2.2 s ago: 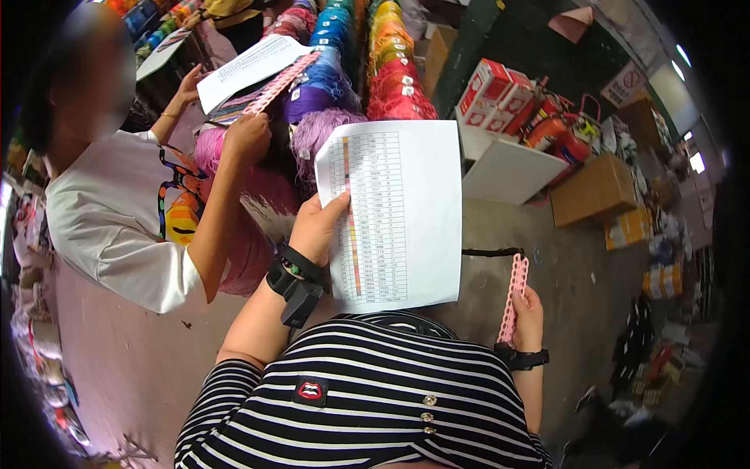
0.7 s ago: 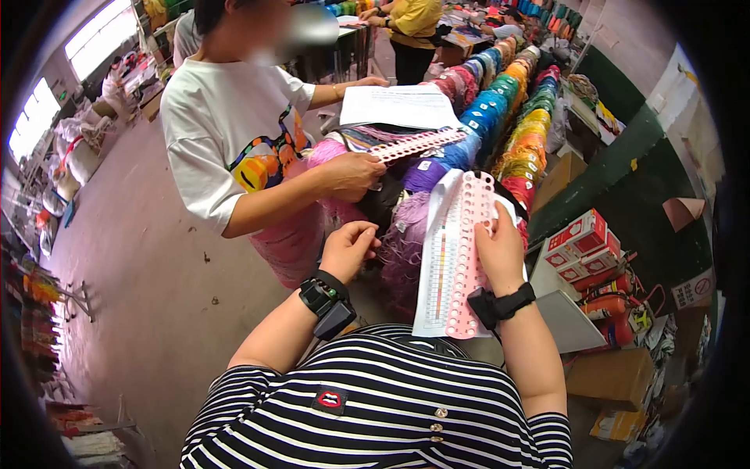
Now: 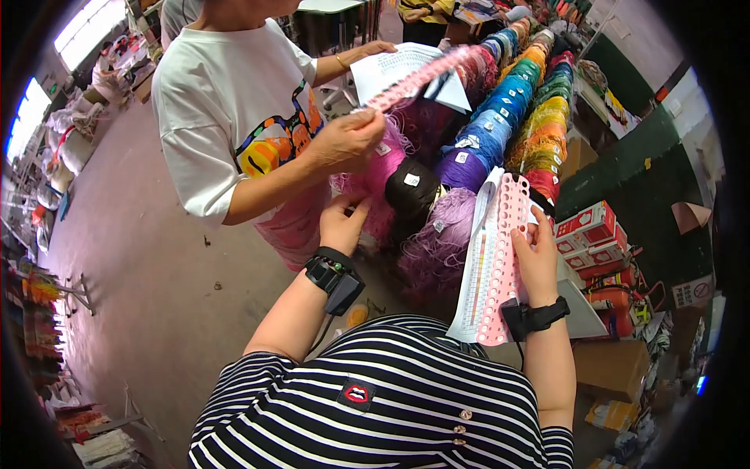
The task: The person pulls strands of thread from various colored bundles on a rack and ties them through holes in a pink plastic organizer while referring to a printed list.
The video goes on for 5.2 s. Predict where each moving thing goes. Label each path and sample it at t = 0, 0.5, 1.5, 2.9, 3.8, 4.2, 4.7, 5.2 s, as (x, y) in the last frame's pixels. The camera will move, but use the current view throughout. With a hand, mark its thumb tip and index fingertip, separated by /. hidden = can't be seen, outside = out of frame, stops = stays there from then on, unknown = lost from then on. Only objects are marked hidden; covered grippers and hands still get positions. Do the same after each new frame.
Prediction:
printed color list sheets: (478, 258) (482, 254) (481, 257) (489, 261) (585, 307) stops
pink plastic thread organizer: (504, 258) (505, 253) (505, 256) (507, 263) (550, 291) stops
hot pink thread strands: hidden hidden (376, 188) (312, 227) (460, 322) (508, 325) (593, 308) (609, 300)
left hand: (368, 203)/(365, 199) (379, 181)/(375, 179) (374, 186)/(370, 181) (269, 249)/(270, 252) (457, 327)/(452, 328) (507, 326)/(504, 312) (472, 301)/(471, 307) (478, 248)/(480, 243)
right hand: (516, 234)/(531, 209) (517, 229)/(530, 207) (516, 231)/(530, 208) (518, 235)/(535, 207) (514, 332)/(505, 295) (520, 330)/(512, 319) (708, 298)/(707, 297) (628, 252)/(628, 249)

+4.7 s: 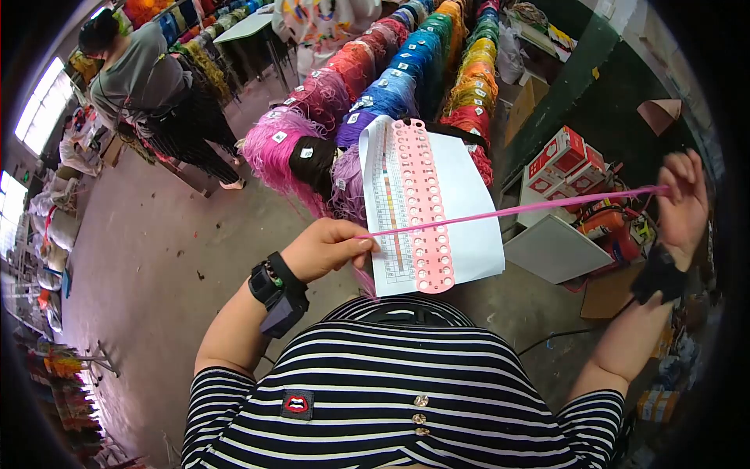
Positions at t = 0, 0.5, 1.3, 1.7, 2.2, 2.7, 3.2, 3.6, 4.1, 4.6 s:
printed color list sheets: (445, 205) (445, 205) (381, 172) (350, 163) (358, 165) (356, 162) (350, 175) stops
pink plastic thread organizer: (423, 205) (423, 205) (405, 167) (390, 167) (395, 130) (399, 144) (396, 157) (373, 155) (361, 153) (362, 161)
hot pink thread strands: (516, 210) (554, 206) (452, 149) (433, 164) (451, 145) (435, 147) (443, 121) (366, 132) (366, 134) (352, 145)
left hand: (369, 242)/(377, 250) (354, 187)/(362, 184) (334, 144)/(326, 125) (315, 139)/(311, 123) (314, 138)/(310, 120) (318, 120)/(314, 104) (351, 126)/(344, 112) (350, 127)/(348, 114) (348, 128)/(347, 116) (325, 139)/(322, 125)
right hand: (695, 161)/(692, 160) (552, 138)/(555, 137) (434, 140)/(434, 144) (417, 156)/(423, 159) (428, 128)/(432, 130) (421, 134)/(425, 137) (428, 109)/(431, 114) (358, 125)/(358, 139) (352, 123)/(359, 141) (354, 128)/(360, 131)

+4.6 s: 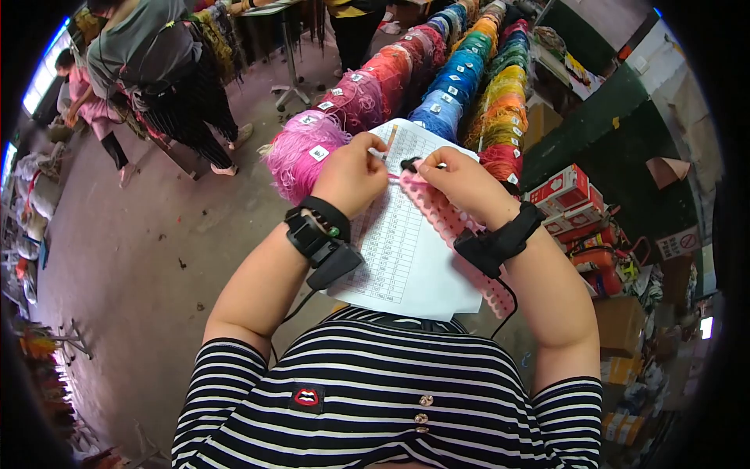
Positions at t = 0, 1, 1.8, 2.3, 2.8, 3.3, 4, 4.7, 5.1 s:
pink plastic thread organizer: (452, 232) (449, 235) (475, 227) (488, 219) (469, 228) (463, 235) (464, 231) (418, 180) (418, 180)
hot pink thread strands: (401, 178) (405, 172) (392, 161) (336, 90) (374, 132) stops
left hand: (384, 174)/(380, 154) (407, 170)/(405, 153) (380, 133)/(384, 121) (192, 65)/(212, 56) (266, 163)/(266, 156) (301, 188)/(299, 185) (254, 153)/(257, 151) (286, 121)/(299, 113) (254, 155)/(270, 142)
right hand: (421, 170)/(425, 174) (435, 187)/(428, 179) (469, 206)/(467, 202) (489, 170)/(485, 174) (468, 187)/(480, 163) (479, 214)/(482, 182) (485, 259)/(494, 219) (299, 216)/(327, 187) (261, 131)/(271, 111)

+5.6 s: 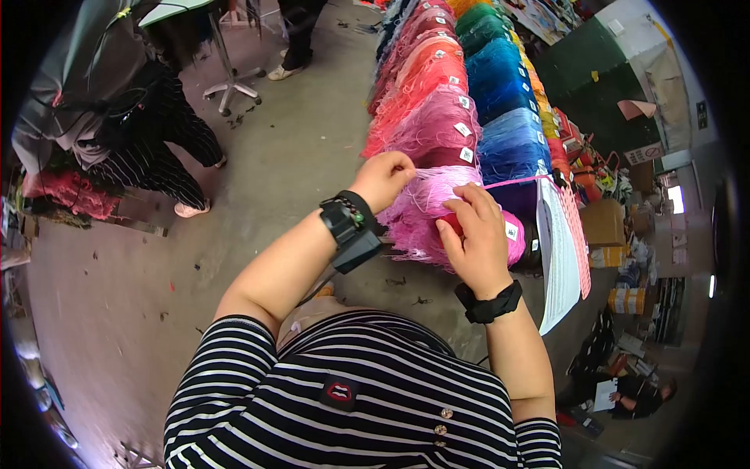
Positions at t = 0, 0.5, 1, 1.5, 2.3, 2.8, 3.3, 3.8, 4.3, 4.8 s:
light pink thread strands: hidden (418, 164) (426, 170) (420, 168) (417, 161) (414, 157) (413, 162) (410, 162) (333, 150) (168, 253)
left hand: (412, 174)/(410, 172) (402, 159)/(404, 161) (412, 176)/(412, 173) (404, 166)/(403, 168) (391, 154)/(391, 156) (383, 145)/(384, 147) (390, 162)/(394, 154) (387, 162)/(385, 161) (250, 144)/(246, 154) (122, 268)/(128, 273)

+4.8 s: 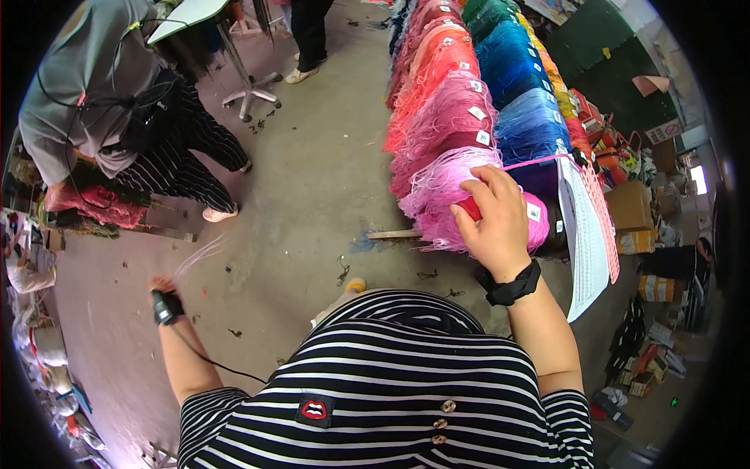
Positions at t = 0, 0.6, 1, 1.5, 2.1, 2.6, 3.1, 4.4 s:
light pink thread strands: (197, 256) (432, 151) (426, 149) (441, 150) (443, 151) (441, 150) (429, 145) (422, 156)
left hand: (152, 272)/(157, 276) (440, 161)/(441, 156) (434, 152)/(433, 152) (436, 154)/(434, 152) (424, 151)/(424, 156) (424, 148)/(424, 151) (415, 137)/(414, 141) (421, 170)/(421, 163)
right hand: (462, 209)/(471, 185) (463, 209)/(472, 184) (464, 206)/(472, 184) (464, 207)/(473, 184) (464, 207)/(473, 185) (464, 178)/(468, 151) (449, 183)/(463, 141) (448, 187)/(464, 142)

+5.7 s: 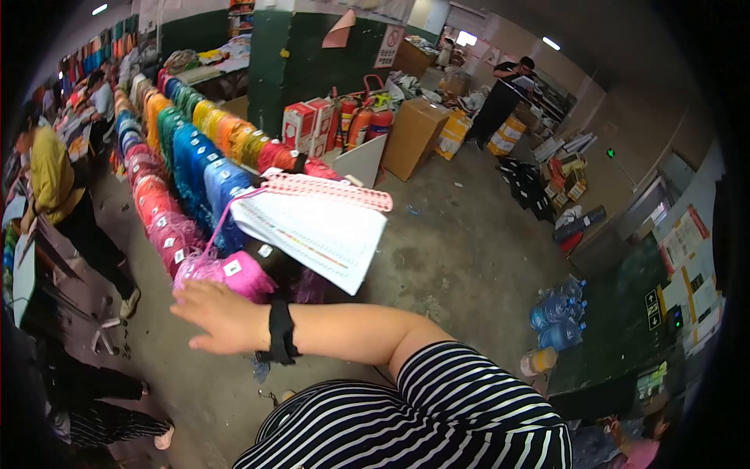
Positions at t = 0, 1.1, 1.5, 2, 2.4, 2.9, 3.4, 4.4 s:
light pink thread strands: hidden (419, 344) (465, 284) (523, 281) (459, 321) (438, 306) (397, 183) (275, 180)

